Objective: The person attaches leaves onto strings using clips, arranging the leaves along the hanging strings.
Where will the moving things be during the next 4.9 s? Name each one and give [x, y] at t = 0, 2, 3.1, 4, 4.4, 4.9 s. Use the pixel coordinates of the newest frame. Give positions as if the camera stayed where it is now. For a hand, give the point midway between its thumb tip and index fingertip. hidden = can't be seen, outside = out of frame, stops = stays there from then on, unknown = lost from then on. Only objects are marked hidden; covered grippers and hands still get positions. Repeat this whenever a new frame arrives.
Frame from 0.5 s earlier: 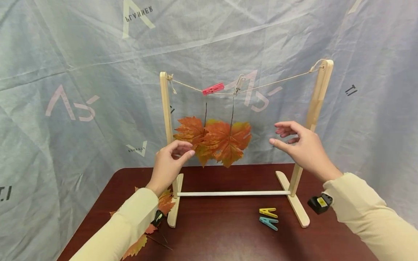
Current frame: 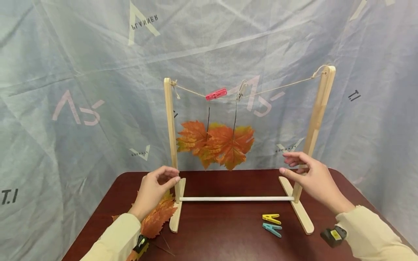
light blue clothespin: [272, 229] [272, 229] [272, 231] [272, 224] [271, 218] [273, 209]
orange maple leaf: [131, 238] [131, 238] [123, 232] [122, 233] [115, 232] [116, 238]
left hand: [188, 176] [171, 244] [171, 249] [176, 242] [177, 239] [186, 232]
right hand: [287, 162] [283, 227] [280, 232] [282, 225] [281, 218] [280, 207]

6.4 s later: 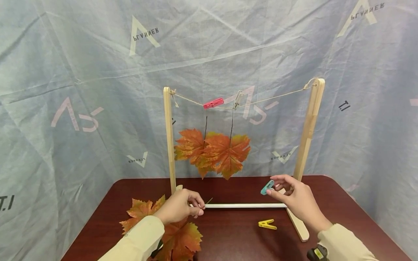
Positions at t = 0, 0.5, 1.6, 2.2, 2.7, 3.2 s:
light blue clothespin: [268, 188] [267, 181] [271, 156] [274, 143] [273, 126] [272, 112]
orange maple leaf: [179, 240] [197, 230] [222, 206] [236, 192] [246, 178] [250, 169]
left hand: [212, 210] [224, 198] [242, 171] [253, 155] [262, 141] [266, 131]
right hand: [275, 184] [276, 181] [282, 154] [285, 139] [285, 121] [283, 107]

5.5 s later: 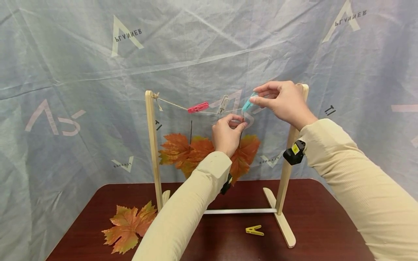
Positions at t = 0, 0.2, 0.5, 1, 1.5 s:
orange maple leaf: [242, 156] [242, 156] [239, 156] [233, 158] [233, 158]
left hand: [253, 121] [253, 122] [248, 123] [245, 131] [235, 144]
right hand: [259, 96] [259, 97] [261, 97] [266, 107] [268, 126]

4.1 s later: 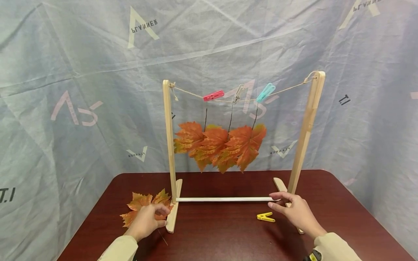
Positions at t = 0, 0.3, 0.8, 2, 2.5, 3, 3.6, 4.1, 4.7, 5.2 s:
yellow clothespin: [265, 217] [265, 217] [265, 217] [265, 217] [265, 217] [266, 215] [265, 212] [265, 207] [265, 200] [262, 192]
orange maple leaf: [145, 207] [145, 207] [145, 207] [147, 208] [147, 207] [146, 207] [140, 210] [139, 217] [153, 229] [161, 232]
left hand: [177, 217] [174, 224] [171, 229] [168, 234] [169, 230] [170, 228] [175, 223] [181, 216] [191, 212] [197, 207]
right hand: [275, 200] [274, 205] [274, 213] [272, 215] [273, 217] [274, 215] [273, 212] [273, 207] [272, 200] [268, 189]

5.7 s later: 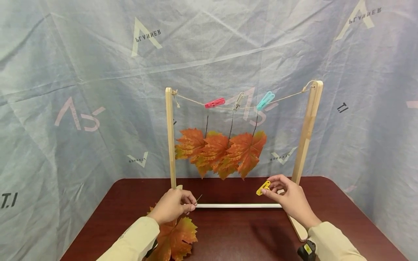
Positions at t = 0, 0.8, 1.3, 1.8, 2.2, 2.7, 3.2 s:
yellow clothespin: [263, 188] [268, 180] [273, 170] [276, 155] [282, 136] [291, 113] [293, 94]
orange maple leaf: [174, 237] [200, 225] [223, 212] [237, 199] [252, 187] [262, 175] [270, 162]
left hand: [204, 207] [226, 191] [244, 179] [257, 166] [270, 155] [279, 141] [285, 126]
right hand: [271, 185] [276, 180] [283, 170] [286, 155] [293, 136] [301, 112] [304, 94]

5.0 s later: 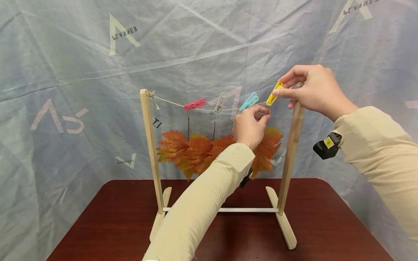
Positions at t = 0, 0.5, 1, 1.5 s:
orange maple leaf: [264, 149] [255, 150] stops
left hand: [277, 113] [272, 115] [253, 127] [232, 147]
right hand: [282, 89] [281, 86] [287, 90] [284, 119]

